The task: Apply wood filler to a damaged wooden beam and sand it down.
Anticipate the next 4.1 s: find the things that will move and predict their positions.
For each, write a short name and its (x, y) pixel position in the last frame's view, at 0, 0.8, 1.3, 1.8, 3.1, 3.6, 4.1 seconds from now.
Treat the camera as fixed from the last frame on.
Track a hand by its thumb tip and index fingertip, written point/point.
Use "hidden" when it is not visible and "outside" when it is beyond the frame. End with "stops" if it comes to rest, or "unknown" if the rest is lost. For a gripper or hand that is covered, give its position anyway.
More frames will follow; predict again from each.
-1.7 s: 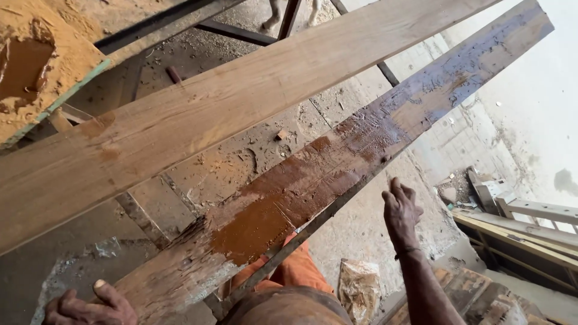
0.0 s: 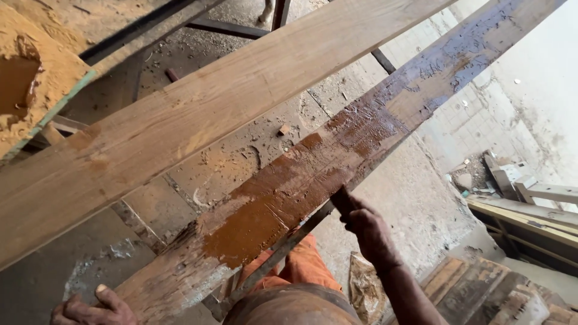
damaged wooden beam: hidden (272, 207) (267, 205) (265, 208) (255, 219) (250, 224) (250, 220)
flat metal putty scraper: (343, 200) (374, 191) (372, 160) (354, 180) (274, 262) (215, 314) (254, 268)
right hand: (356, 213)/(347, 196) (391, 208)/(364, 198) (393, 166)/(365, 172) (370, 182)/(348, 193) (281, 276)/(276, 247) (244, 319)/(228, 295) (252, 285)/(261, 253)

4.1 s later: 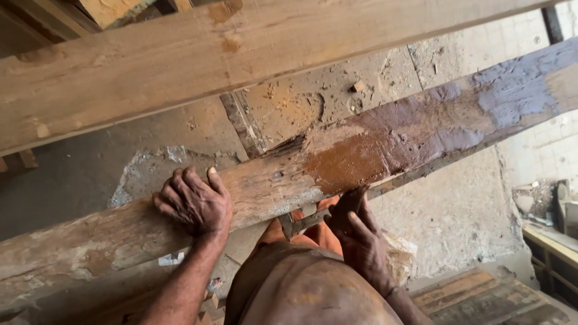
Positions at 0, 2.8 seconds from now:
damaged wooden beam: (359, 155) (380, 97)
flat metal putty scraper: (349, 204) (441, 222)
right hand: (346, 219)/(355, 192) (441, 226)/(437, 221)

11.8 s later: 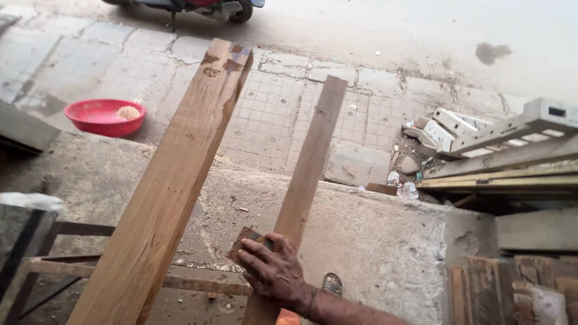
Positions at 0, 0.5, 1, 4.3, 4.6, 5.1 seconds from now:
damaged wooden beam: (269, 293) (212, 305) outside outside outside outside
flat metal putty scraper: (248, 246) (204, 253) (185, 247) outside outside outside
right hand: (243, 275)/(240, 253) (202, 283)/(198, 264) (191, 267)/(180, 254) outside outside outside

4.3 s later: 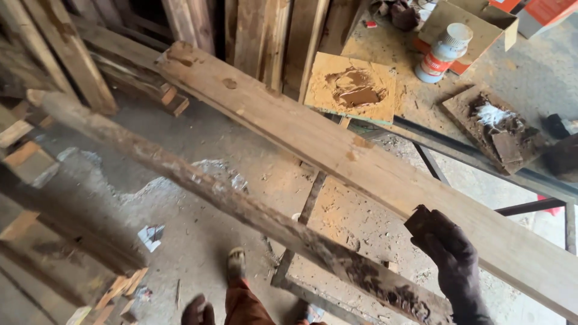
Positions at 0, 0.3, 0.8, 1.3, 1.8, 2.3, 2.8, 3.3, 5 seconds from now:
damaged wooden beam: (334, 257) (281, 210) (124, 185) stops
flat metal putty scraper: (419, 221) (403, 191) (369, 140) (342, 71) (322, 72) (311, 97) (355, 85) (335, 104) outside
left hand: (203, 314)/(195, 307) (226, 161)/(220, 143) (306, 111)/(289, 88) (292, 124)/(283, 119) (290, 115)/(280, 114) (286, 113)/(281, 114) (285, 113)/(279, 115) (283, 118)/(276, 118) unknown
right hand: (431, 238)/(434, 215) (409, 204)/(413, 191) (375, 142)/(371, 134) (348, 67)/(340, 65) (327, 65)/(321, 67) (318, 94)/(309, 94) (363, 82)/(355, 76) (348, 97)/(341, 94) outside

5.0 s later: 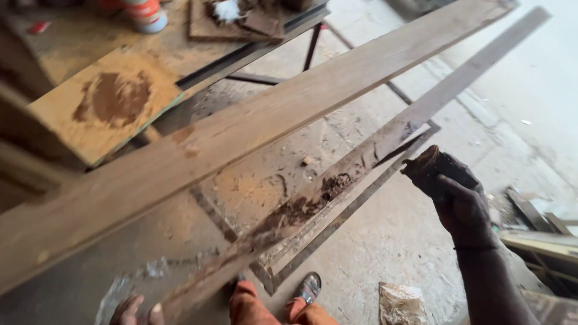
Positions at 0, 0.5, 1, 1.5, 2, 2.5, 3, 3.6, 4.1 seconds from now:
damaged wooden beam: (312, 203) (289, 232) (292, 227) (281, 236) (281, 235) (286, 225) (285, 230) (294, 229) (291, 219)
flat metal putty scraper: (423, 166) (352, 185) (347, 192) (327, 205) (325, 210) (353, 206) (347, 197) (353, 215) (327, 188)
right hand: (437, 177)/(422, 161) (363, 200)/(355, 183) (352, 206)/(342, 196) (338, 221)/(334, 203) (338, 224)/(334, 207) (363, 217)/(362, 204) (346, 209)/(342, 196) (359, 219)/(351, 214) (336, 187)/(328, 181)

